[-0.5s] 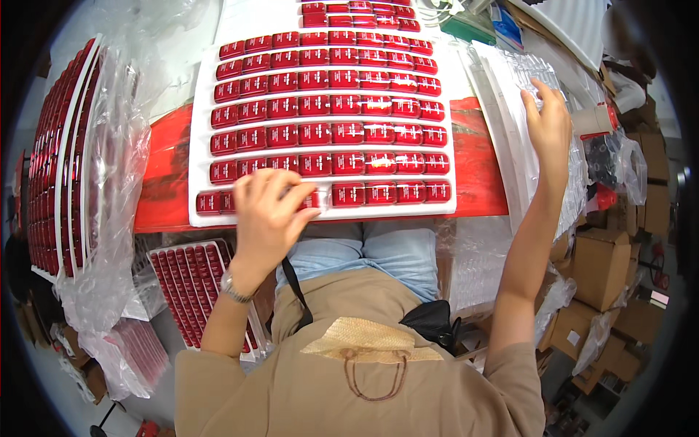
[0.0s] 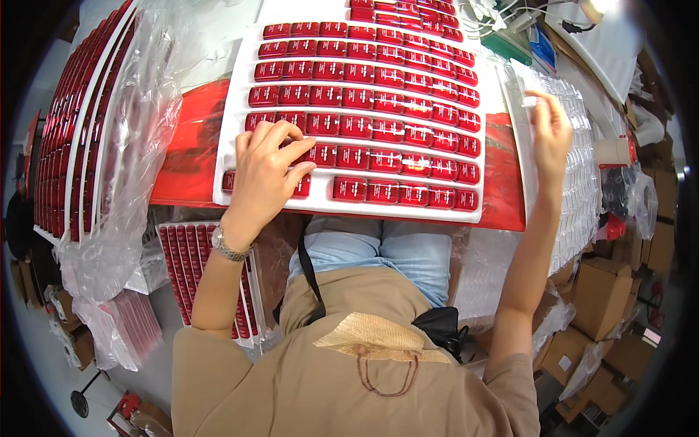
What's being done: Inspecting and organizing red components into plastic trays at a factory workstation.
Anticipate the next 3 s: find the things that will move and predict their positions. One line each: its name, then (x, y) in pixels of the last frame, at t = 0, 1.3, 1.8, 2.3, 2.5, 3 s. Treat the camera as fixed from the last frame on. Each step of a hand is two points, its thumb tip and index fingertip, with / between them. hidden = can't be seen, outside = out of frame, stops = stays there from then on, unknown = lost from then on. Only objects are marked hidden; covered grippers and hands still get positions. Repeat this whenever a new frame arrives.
glossy red component: (299, 186) (317, 184) stops
glossy red component: hidden (275, 180) (324, 210) (284, 184) stops
glossy red component: (229, 181) (229, 181) (229, 181) (245, 181) (233, 183) (327, 253)
left hand: (311, 169)/(310, 144) (275, 189)/(273, 159) (332, 230)/(313, 193) (252, 194)/(250, 160) (239, 194)/(234, 170) (344, 269)/(341, 237)
right hand: (536, 100)/(526, 95) (573, 130)/(578, 119) (334, 239)/(330, 200) (567, 165)/(572, 160) (569, 156)/(575, 153) (344, 262)/(361, 229)

